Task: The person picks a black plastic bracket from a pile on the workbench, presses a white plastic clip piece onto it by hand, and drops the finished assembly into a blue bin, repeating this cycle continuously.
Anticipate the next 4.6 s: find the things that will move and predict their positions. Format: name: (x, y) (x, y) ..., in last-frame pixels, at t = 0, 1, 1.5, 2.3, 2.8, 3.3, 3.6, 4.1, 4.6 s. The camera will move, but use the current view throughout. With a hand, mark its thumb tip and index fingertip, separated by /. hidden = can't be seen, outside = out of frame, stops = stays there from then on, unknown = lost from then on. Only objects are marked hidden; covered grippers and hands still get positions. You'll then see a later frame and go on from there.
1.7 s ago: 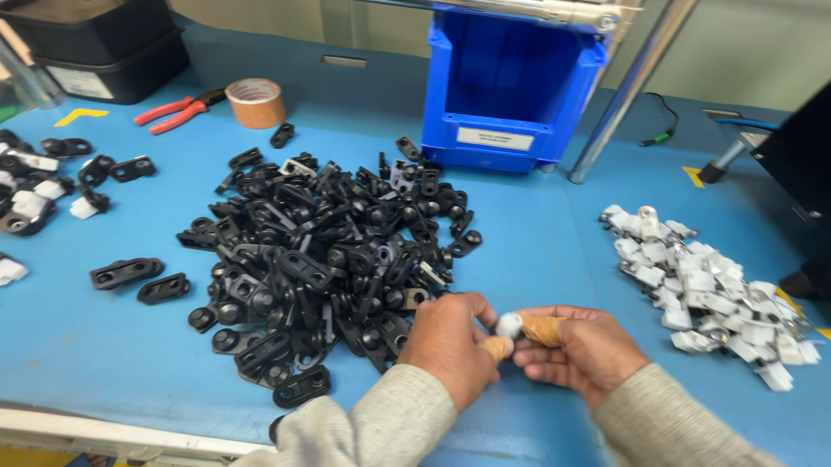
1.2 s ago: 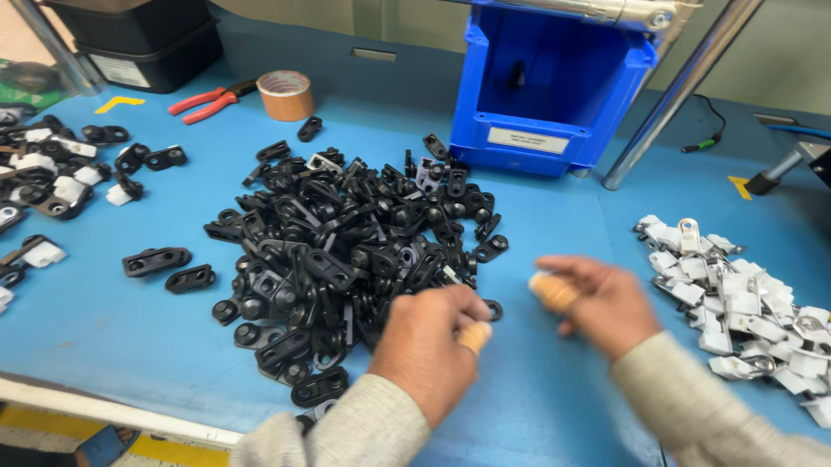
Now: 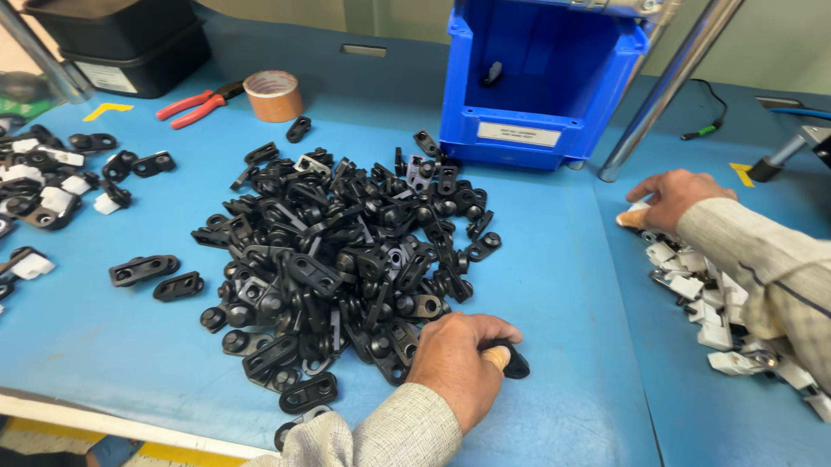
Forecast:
black plastic bracket: (508, 359) (518, 384) (518, 387) (545, 371) (557, 384) (560, 381) (544, 358) (548, 352) (555, 366)
white plastic clip: (638, 210) (579, 324) (539, 296) (550, 337) (576, 353) (566, 358) (558, 364) (563, 346) (562, 338)
left hand: (506, 356)/(515, 339) (509, 374)/(506, 354) (511, 370)/(499, 356) (517, 352)/(515, 366) (531, 363)/(521, 382) (532, 358)/(536, 371) (532, 346)/(535, 356) (542, 377)/(534, 380) (549, 346)/(536, 345)
right hand: (624, 224)/(636, 200) (601, 311)/(597, 289) (528, 306)/(533, 279) (552, 359)/(564, 328) (578, 378)/(595, 343) (580, 388)/(581, 348) (580, 386)/(567, 349) (571, 361)/(561, 335) (558, 347)/(561, 327)

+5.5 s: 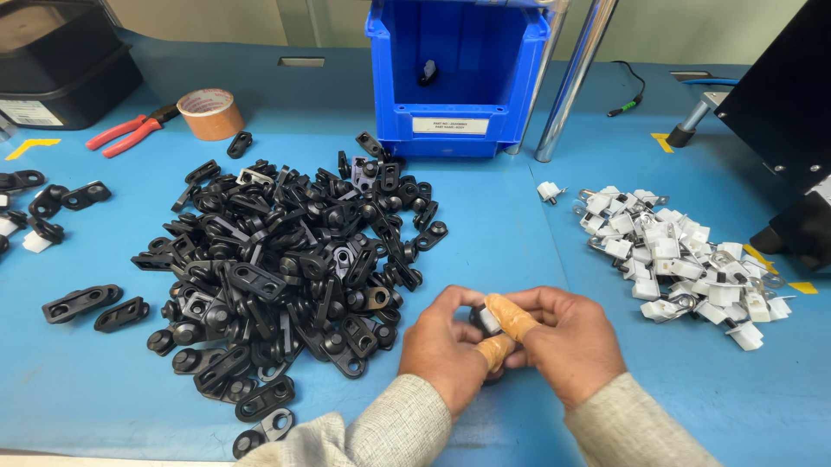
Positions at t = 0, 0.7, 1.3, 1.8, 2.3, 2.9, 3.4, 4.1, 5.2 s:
black plastic bracket: (483, 330) (484, 327) (477, 325) (473, 327) (486, 337) (493, 343) (493, 320) (493, 307) (496, 307)
white plastic clip: (490, 319) (486, 327) (481, 326) (477, 330) (493, 337) (496, 350) (493, 323) (493, 309) (495, 309)
left hand: (501, 346)/(485, 311) (491, 349)/(488, 309) (490, 347)/(487, 311) (491, 350)/(478, 317) (507, 364)/(483, 337) (506, 363)/(491, 346) (498, 329)/(487, 335) (500, 327)/(492, 323) (494, 319)/(491, 330)
right hand: (504, 308)/(504, 310) (521, 349)/(503, 329) (507, 344)/(502, 341) (506, 340)/(501, 341) (520, 336)/(508, 333) (520, 333)/(513, 330) (535, 299)/(517, 325) (512, 325)/(504, 318) (523, 316)/(512, 320)

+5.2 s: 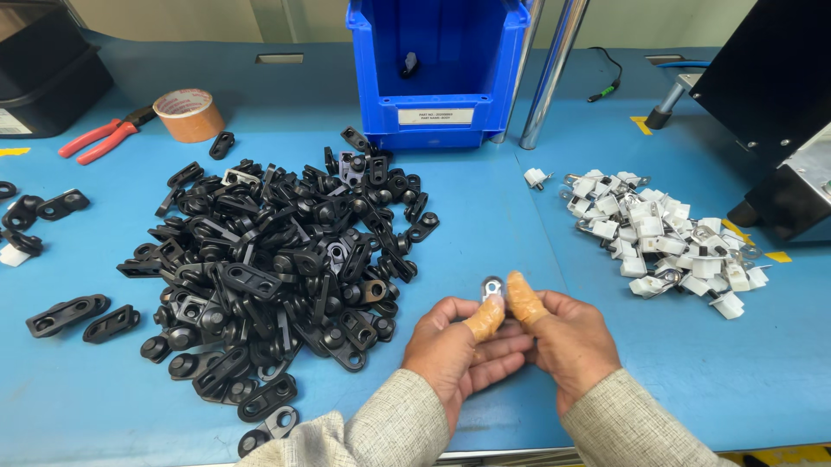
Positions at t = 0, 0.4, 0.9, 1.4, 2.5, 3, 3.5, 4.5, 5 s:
black plastic bracket: (492, 293) (480, 291) (478, 296) (479, 296) (391, 60) stops
white plastic clip: (492, 294) (481, 291) (478, 298) (485, 298) hidden (398, 61) stops
white plastic clip: (535, 178) (535, 178) (535, 178) (535, 178) (543, 197) (519, 270) (520, 286) (535, 283) (525, 292)
left hand: (493, 303)/(490, 315) (488, 296)/(485, 310) (467, 290)/(473, 309) (473, 312)/(467, 291) (410, 230)/(397, 219) (406, 242)/(409, 237) (404, 257)/(424, 247) (509, 295)/(497, 288) (505, 307)/(482, 307)
right hand: (520, 299)/(509, 304) (501, 322)/(496, 300) (521, 316)/(509, 305) (503, 289)/(492, 277) (543, 204)/(551, 184) (502, 282)/(512, 256) (539, 307)/(515, 267) (539, 303)/(543, 270) (532, 310)/(533, 271)

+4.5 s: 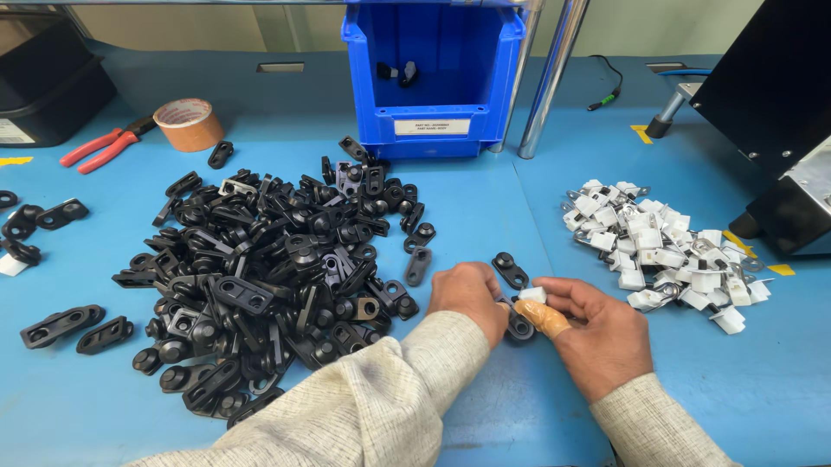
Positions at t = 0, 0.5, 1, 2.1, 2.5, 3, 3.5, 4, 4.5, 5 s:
white plastic clip: (531, 297) (521, 306) (516, 311) (512, 298) (511, 299) (505, 303) (510, 314) (507, 320) (497, 319) (498, 317)
black plastic bracket: (517, 326) (512, 329) (508, 326) (512, 322) (511, 325) (505, 323) (499, 320) (494, 336) (481, 327) (491, 343)
left hand: (504, 309)/(492, 302) (499, 322)/(477, 322) (484, 307)/(495, 319) (516, 314)/(497, 334) (503, 308)/(497, 323) (509, 313)/(487, 301) (511, 329)/(498, 304) (500, 341)/(492, 305) (494, 345)/(474, 356) (473, 341)/(477, 341)
right hand: (535, 318)/(539, 284) (528, 325)/(529, 285) (541, 334)/(523, 294) (521, 307)/(510, 286) (524, 312)/(509, 283) (515, 317)/(507, 282) (521, 332)/(515, 299) (514, 327)/(510, 318) (508, 329)/(497, 309) (502, 326)/(498, 300)

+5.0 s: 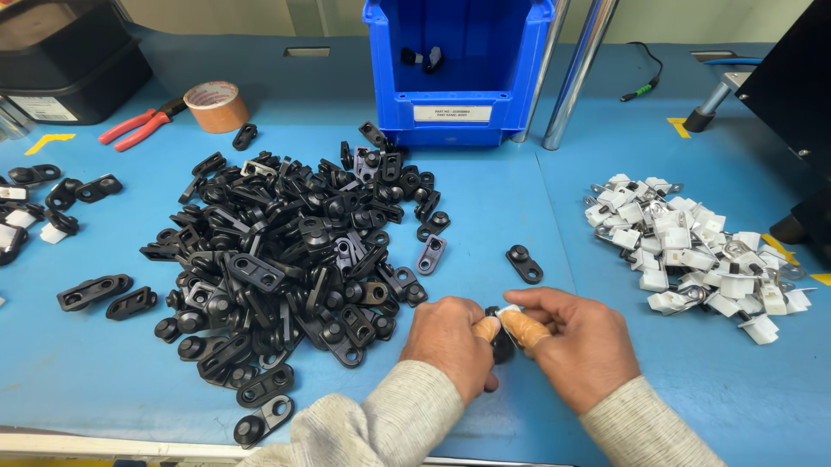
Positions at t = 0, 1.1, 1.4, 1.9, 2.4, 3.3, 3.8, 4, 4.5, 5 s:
white plastic clip: (509, 313) (495, 307) (495, 308) (466, 309) (469, 329) (468, 322) (471, 321) (473, 325) (473, 318) (500, 313)
black plastic bracket: (500, 339) (481, 316) (481, 322) (457, 312) (464, 328) (463, 319) (467, 319) (468, 322) (469, 316) (488, 313)
left hand: (481, 335)/(486, 336) (492, 323)/(467, 318) (488, 327)/(480, 308) (480, 328)/(472, 288) (482, 351)/(477, 314) (480, 343)/(473, 304) (480, 344)/(474, 305) (482, 345)/(476, 311) (484, 340)/(475, 303) (496, 350)/(491, 300)
right hand: (512, 322)/(510, 296) (504, 319)/(498, 292) (502, 317)/(497, 299) (501, 311)/(491, 305) (496, 328)/(486, 325) (497, 333)/(489, 335) (498, 326)/(488, 335) (496, 336)/(486, 330) (510, 350)/(493, 334) (498, 327)/(498, 296)

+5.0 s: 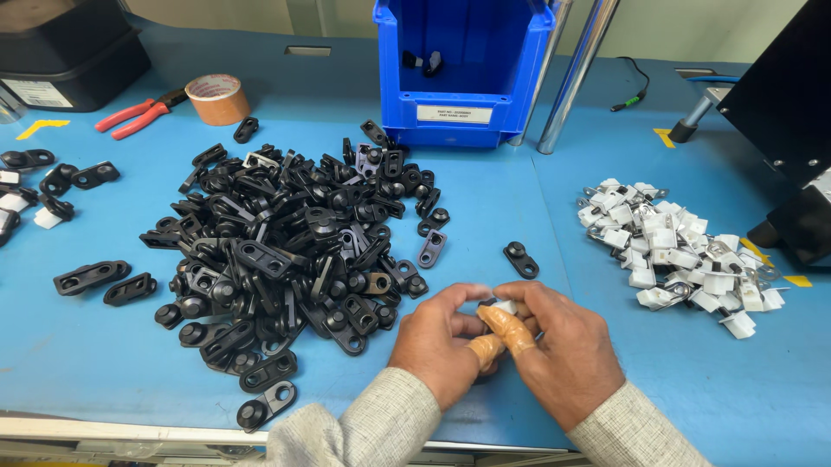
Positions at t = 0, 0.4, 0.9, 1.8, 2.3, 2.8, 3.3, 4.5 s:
white plastic clip: (503, 307) (485, 306) (471, 317) (476, 311) (478, 325) (496, 291) (495, 295) (491, 298)
black plastic bracket: (491, 307) (474, 313) (465, 317) (476, 308) (471, 321) (498, 287) (494, 294) (490, 297)
left hand: (499, 343)/(493, 295) (486, 346)/(475, 299) (479, 339)/(479, 297) (488, 326)/(475, 299) (477, 348)/(480, 314) (487, 297)/(490, 301) (489, 307)/(487, 300) (491, 304)/(486, 305)
right hand: (501, 321)/(500, 291) (479, 312)/(484, 306) (495, 321)/(487, 323) (516, 336)/(500, 326) (505, 321)/(499, 324) (513, 300)/(504, 308) (518, 303)/(506, 298) (528, 307)/(505, 297)

